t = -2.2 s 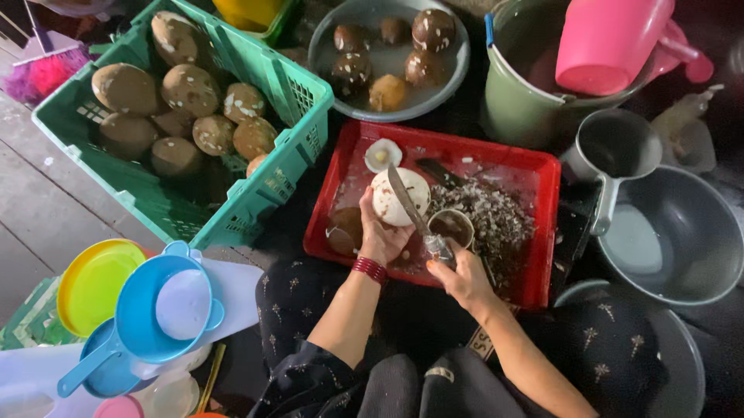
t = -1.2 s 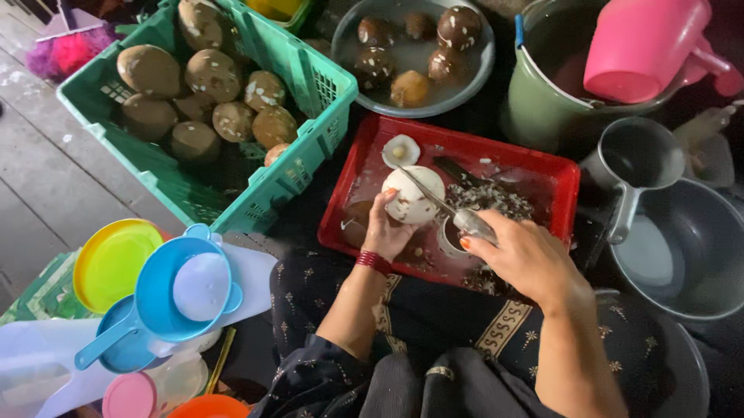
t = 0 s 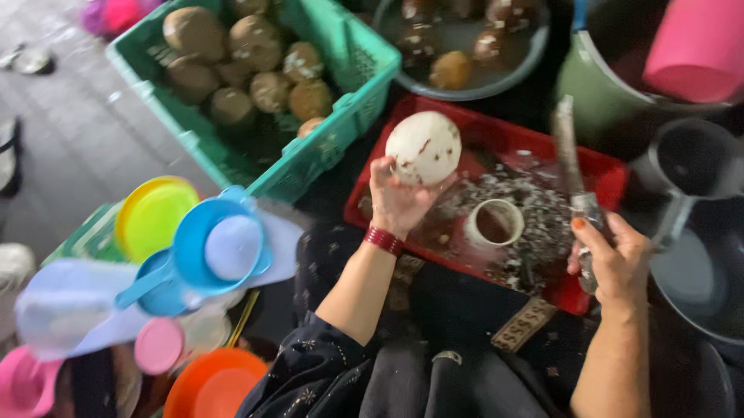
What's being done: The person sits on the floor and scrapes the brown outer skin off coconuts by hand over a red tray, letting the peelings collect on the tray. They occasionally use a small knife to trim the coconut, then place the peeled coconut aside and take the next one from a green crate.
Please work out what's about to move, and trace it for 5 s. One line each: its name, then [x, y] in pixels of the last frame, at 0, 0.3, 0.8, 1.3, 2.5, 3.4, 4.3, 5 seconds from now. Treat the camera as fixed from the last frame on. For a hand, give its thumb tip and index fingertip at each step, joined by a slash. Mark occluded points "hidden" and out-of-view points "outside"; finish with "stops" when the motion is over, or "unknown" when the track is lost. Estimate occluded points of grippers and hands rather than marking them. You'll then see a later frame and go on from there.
white peeled coconut: [423, 149] [264, 143] [186, 208] [140, 190] [382, 145] [448, 186] [434, 150] [462, 198]
metal-handled knife: [577, 192] [550, 196] [535, 193] [529, 198] [510, 192] [466, 193] [470, 181] [485, 237]
left hand: [380, 154]/[418, 135] [218, 159]/[254, 124] [218, 207]/[147, 192] [194, 193]/[100, 172] [331, 149]/[369, 128] [430, 183]/[447, 175] [416, 158]/[434, 139] [445, 204]/[446, 175]
right hand: [584, 223]/[583, 224] [554, 221]/[556, 222] [544, 221]/[548, 216] [537, 222]/[544, 217] [508, 236]/[505, 226] [463, 235]/[484, 219] [481, 218]/[484, 213] [481, 254]/[488, 242]

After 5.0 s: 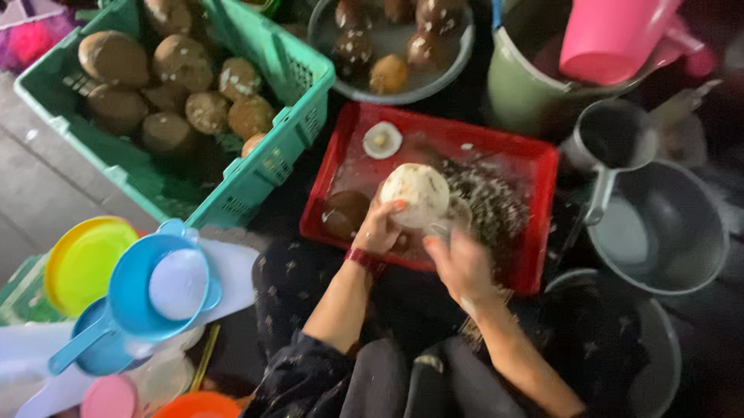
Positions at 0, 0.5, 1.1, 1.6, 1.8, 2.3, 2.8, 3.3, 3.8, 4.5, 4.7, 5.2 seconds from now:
white peeled coconut: [415, 195] [411, 197] [459, 229] [453, 219] [442, 216] [439, 117] [392, 85] [400, 57] [506, 177] [567, 251] [587, 275] [640, 339]
metal-handled knife: [437, 230] [490, 200] [499, 207] stops
brown-skinned coconut: [345, 215] [345, 215] [345, 215] [345, 215] [345, 215] [345, 215] [345, 215] [345, 215] [345, 215] [353, 216] [364, 213] [463, 221]
left hand: [400, 203]/[398, 175] [388, 198]/[401, 182] [415, 229]/[434, 203] [412, 204]/[425, 182] [432, 227]/[422, 189] [388, 148]/[387, 119] [371, 105]/[366, 102] [364, 102]/[356, 71] [469, 188]/[462, 167] [361, 247]/[348, 195] [379, 231]/[350, 187] [454, 248]/[463, 179]
right hand: [438, 246]/[444, 234] [466, 232]/[486, 196] [486, 241]/[478, 197] [469, 224]/[475, 203] [466, 228]/[482, 190] [469, 144]/[458, 114] [404, 104]/[405, 103] [435, 88]/[444, 75] [523, 197]/[520, 181] [651, 302]/[651, 302] [580, 246]/[576, 239] [475, 239]/[477, 222]

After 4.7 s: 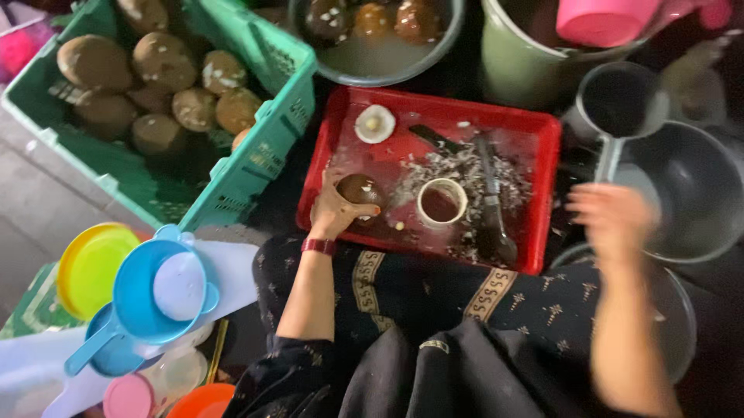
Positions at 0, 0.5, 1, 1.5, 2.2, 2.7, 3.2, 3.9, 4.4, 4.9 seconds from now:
white peeled coconut: [597, 243] [655, 305] stops
brown-skinned coconut: [358, 195] [458, 197] [443, 200] [455, 205] [450, 203] [440, 195] [454, 211] [460, 214] [456, 209] [450, 202]
small metal peeler: hidden hidden hidden [500, 174] [459, 171] [422, 206] [452, 184] [457, 178] [464, 170] [438, 198]
left hand: [379, 212]/[346, 168] [457, 224]/[461, 150] [444, 236]/[412, 171] [450, 240]/[436, 170] [450, 229]/[430, 169] [450, 241]/[443, 184] [447, 242]/[443, 184] [446, 250]/[449, 188] [448, 243]/[438, 187] [453, 235]/[447, 179]
right hand: [592, 211]/[587, 205] [481, 213]/[482, 194] [465, 222]/[488, 188] [492, 184]/[488, 172] [455, 182]/[449, 175] [444, 198]/[445, 202] [450, 185]/[450, 196] [451, 192]/[446, 198] [457, 193]/[450, 187] [451, 193]/[451, 184]

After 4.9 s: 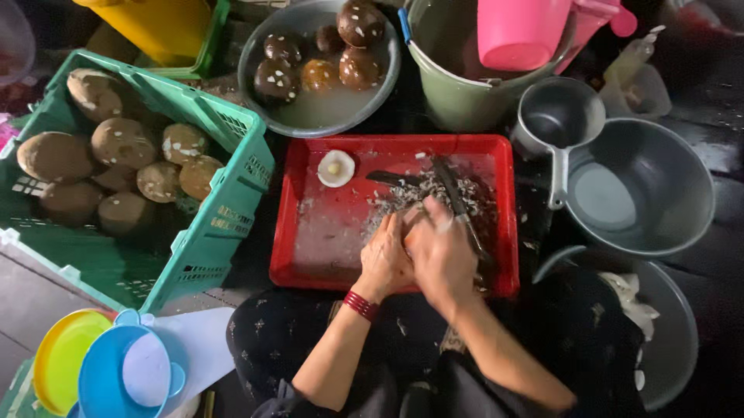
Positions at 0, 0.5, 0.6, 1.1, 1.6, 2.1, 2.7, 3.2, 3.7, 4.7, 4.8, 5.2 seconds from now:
brown-skinned coconut: [410, 236] [407, 244] [411, 241] [423, 241] [411, 236] [406, 242] [424, 238] [427, 241] [407, 236] [405, 238] [422, 235] [424, 240]
small metal peeler: [408, 229] [402, 244] [409, 237] [430, 207] [406, 233] [384, 235] [434, 207] [434, 208] [388, 227] [403, 227] [419, 190] [422, 197]
right hand: [419, 222]/[419, 214] [428, 224]/[434, 210] [427, 224]/[430, 211] [425, 219]/[419, 218] [423, 219]/[420, 216] [422, 228]/[420, 217] [425, 216]/[419, 220] [433, 218]/[432, 222] [423, 222]/[420, 219] [422, 223]/[418, 209] [421, 210]/[412, 211] [424, 214]/[419, 214]

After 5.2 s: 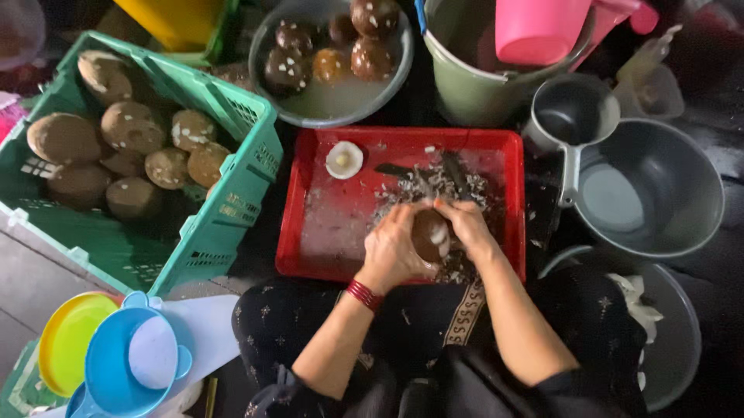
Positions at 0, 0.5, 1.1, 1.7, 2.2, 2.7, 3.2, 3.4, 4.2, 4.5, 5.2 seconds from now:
brown-skinned coconut: [430, 235] [429, 236] [410, 234] [407, 236] [422, 229] [426, 231] [432, 235] [421, 229] [426, 241] [438, 255] [415, 244]
small metal peeler: [429, 192] [443, 213] [404, 234] [388, 233] [429, 197] [428, 198] [447, 207] [395, 227] [432, 194] [426, 207] [413, 241]
left hand: [429, 258]/[418, 210] [433, 264]/[423, 206] [426, 252]/[415, 200] [426, 248]/[416, 199] [429, 261]/[417, 206] [431, 263]/[420, 212] [439, 269]/[426, 207] [441, 253]/[418, 197] [436, 275]/[424, 213] [444, 273]/[427, 222] [427, 251]/[414, 216]
right hand: [431, 209]/[425, 209] [432, 211]/[423, 217] [428, 218]/[432, 220] [422, 218]/[421, 214] [430, 208]/[423, 204] [424, 208]/[420, 209] [436, 216]/[430, 207] [430, 225]/[429, 214] [444, 210]/[431, 209] [438, 217]/[429, 216] [429, 244]/[427, 230]

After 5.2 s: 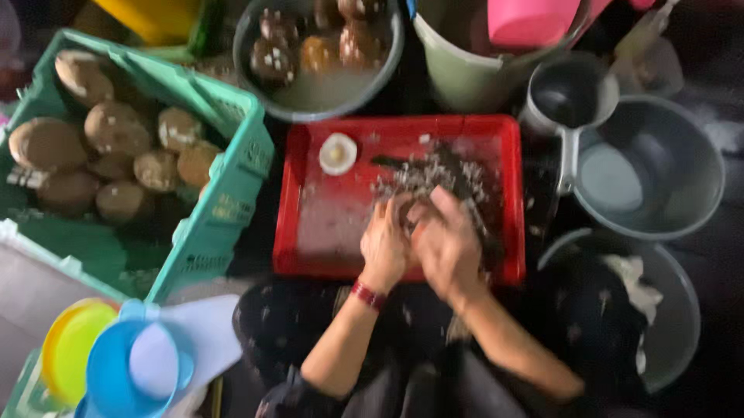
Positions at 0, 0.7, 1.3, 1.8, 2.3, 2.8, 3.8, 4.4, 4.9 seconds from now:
brown-skinned coconut: [413, 224] [418, 243] [409, 230] [412, 228] [421, 232] [415, 213] [402, 233] [406, 221] [400, 224]
small metal peeler: [410, 222] [428, 209] [406, 224] [410, 214] [436, 208] [429, 178] [401, 213] [413, 201] [400, 206]
left hand: [425, 231]/[410, 196] [436, 269]/[416, 216] [421, 241]/[410, 193] [431, 255]/[410, 201] [428, 260]/[418, 203] [425, 240]/[409, 197] [424, 255]/[407, 203] [420, 243]/[406, 196] [411, 242]/[397, 196]
right hand: [427, 224]/[424, 210] [427, 221]/[426, 218] [429, 216]/[430, 202] [422, 215]/[416, 205] [429, 206]/[421, 208] [430, 197]/[421, 194] [421, 204]/[421, 196] [419, 206]/[421, 202] [412, 208]/[412, 198]

